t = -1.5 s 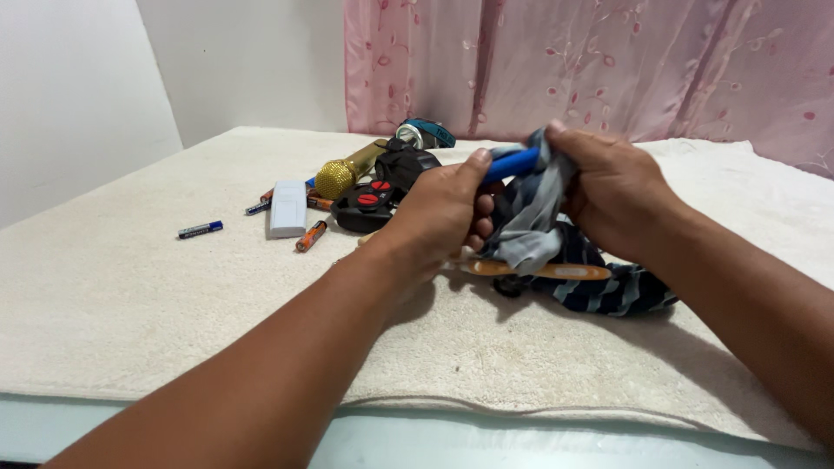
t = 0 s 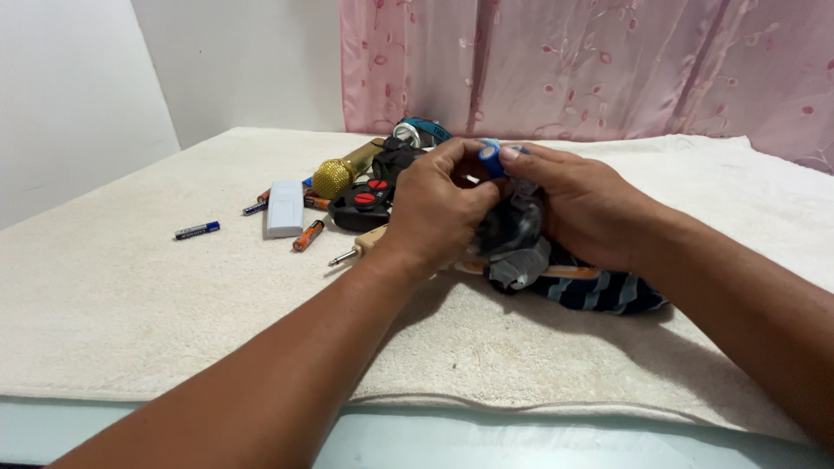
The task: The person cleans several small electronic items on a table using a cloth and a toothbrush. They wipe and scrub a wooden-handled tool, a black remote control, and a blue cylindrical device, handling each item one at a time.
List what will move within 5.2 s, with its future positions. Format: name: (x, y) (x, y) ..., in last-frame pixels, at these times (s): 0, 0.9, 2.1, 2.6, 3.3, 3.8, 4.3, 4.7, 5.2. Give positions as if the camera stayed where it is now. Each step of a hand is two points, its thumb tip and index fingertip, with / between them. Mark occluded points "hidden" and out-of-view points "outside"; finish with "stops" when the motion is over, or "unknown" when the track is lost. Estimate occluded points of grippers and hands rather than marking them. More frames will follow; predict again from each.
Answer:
blue cylindrical battery: (491, 160) (522, 182) (500, 177) (509, 161) (510, 170) (500, 183) (495, 181) (497, 184) (497, 189)
navy and gray striped cloth: (541, 254) (558, 247) (554, 251) (566, 238) (552, 241) (556, 245) stops
left hand: (501, 183)/(497, 162) (526, 177)/(510, 183) (512, 186)/(495, 174) (506, 173)/(491, 167) (508, 195)/(500, 186) (504, 201)/(505, 179) stops
right hand: (512, 146)/(478, 166) (522, 134)/(503, 178) (510, 162)/(502, 191) (568, 119)/(545, 149) (543, 130)/(529, 155) (527, 149)/(515, 157) (525, 156)/(516, 159) stops

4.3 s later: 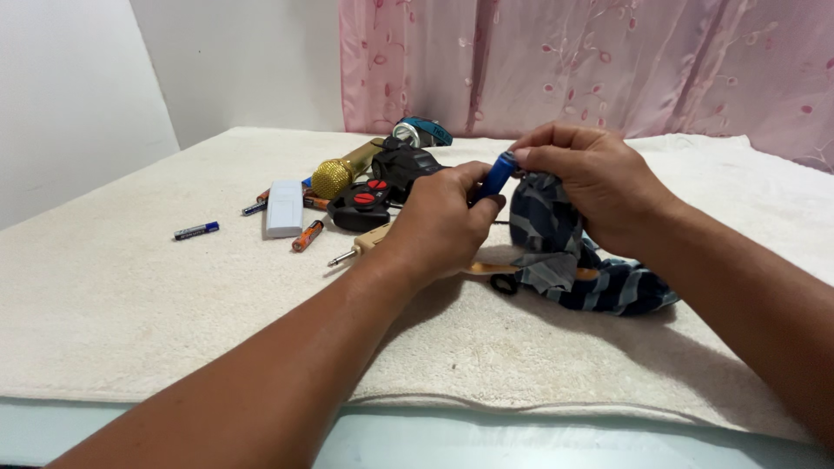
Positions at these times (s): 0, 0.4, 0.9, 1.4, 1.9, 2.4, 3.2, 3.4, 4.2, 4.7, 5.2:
blue cylindrical battery: (494, 180) (496, 182) (496, 187) (497, 175) (497, 176) (503, 178) (513, 183) (517, 167) (523, 172) (527, 176) (537, 185)
left hand: (500, 199)/(499, 183) (501, 198)/(500, 184) (504, 203)/(504, 182) (505, 193)/(500, 187) (512, 196)/(505, 203) (497, 180)/(511, 177) (527, 187)/(509, 194) (495, 161)/(489, 210) (516, 156)/(517, 217) (523, 185)/(509, 188) (522, 204)/(507, 182)
right hand: (524, 154)/(515, 158) (523, 152)/(514, 166) (522, 158)/(518, 164) (526, 150)/(503, 163) (560, 126)/(520, 123) (497, 164)/(476, 166) (526, 132)/(505, 174) (579, 104)/(551, 125) (525, 132)/(506, 172) (557, 125)/(537, 158) (514, 143)/(503, 195)

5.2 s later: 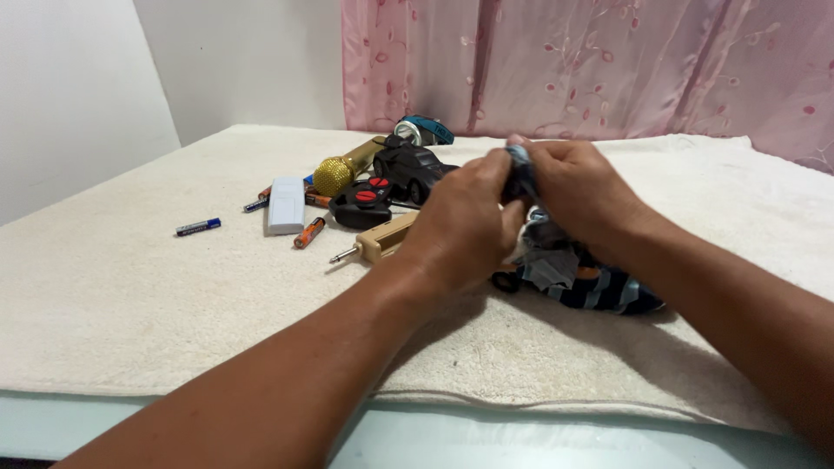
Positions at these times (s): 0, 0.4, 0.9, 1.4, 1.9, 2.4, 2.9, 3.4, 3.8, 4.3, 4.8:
blue cylindrical battery: (539, 182) (547, 189) (558, 176) (550, 181) (519, 157) (525, 169) (524, 166) (531, 165) (520, 157) (518, 168) (516, 158)
navy and gray striped cloth: (555, 250) (573, 243) (571, 239) (569, 244) (574, 229) (562, 234) stops
left hand: (525, 201)/(510, 179) (548, 206)/(540, 178) (543, 189)/(537, 168) (547, 194)/(530, 177) (499, 158)/(496, 193) (523, 190)/(510, 189) (521, 191)/(511, 184) (529, 189)/(526, 167) (516, 184)/(519, 170) (513, 190)/(511, 177) (510, 185)/(508, 171)
right hand: (517, 139)/(505, 192) (545, 140)/(532, 173) (581, 103)/(531, 143) (532, 136)/(533, 170) (606, 95)/(560, 121) (546, 123)/(534, 136) (547, 128)/(531, 124) (550, 120)/(535, 131) (554, 132)/(538, 138) (546, 141)/(533, 142) (556, 131)/(540, 133)

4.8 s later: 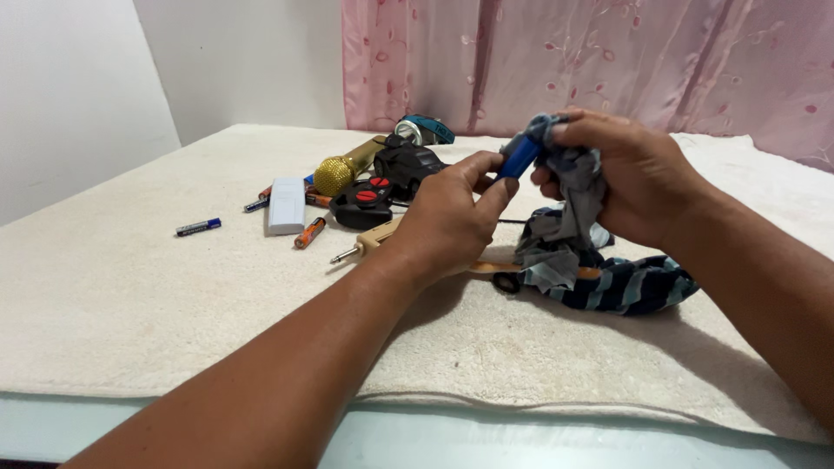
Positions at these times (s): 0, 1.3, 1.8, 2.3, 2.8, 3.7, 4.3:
blue cylindrical battery: (519, 159) (507, 160) (521, 175) (513, 178) (522, 179) (509, 178) (509, 180)
navy and gray striped cloth: (571, 233) (549, 246) (555, 256) (554, 256) (558, 253) (565, 242) (570, 244)
left hand: (512, 186)/(510, 171) (515, 187)/(515, 176) (540, 172)/(522, 177) (493, 145)/(493, 202) (533, 190)/(515, 184) (516, 204)/(498, 193) (516, 202)/(504, 185)
right hand: (559, 132)/(543, 133) (528, 144)/(491, 172) (533, 134)/(519, 180) (535, 122)/(530, 167) (548, 124)/(549, 166) (527, 151)/(520, 168) (536, 159)/(522, 165)

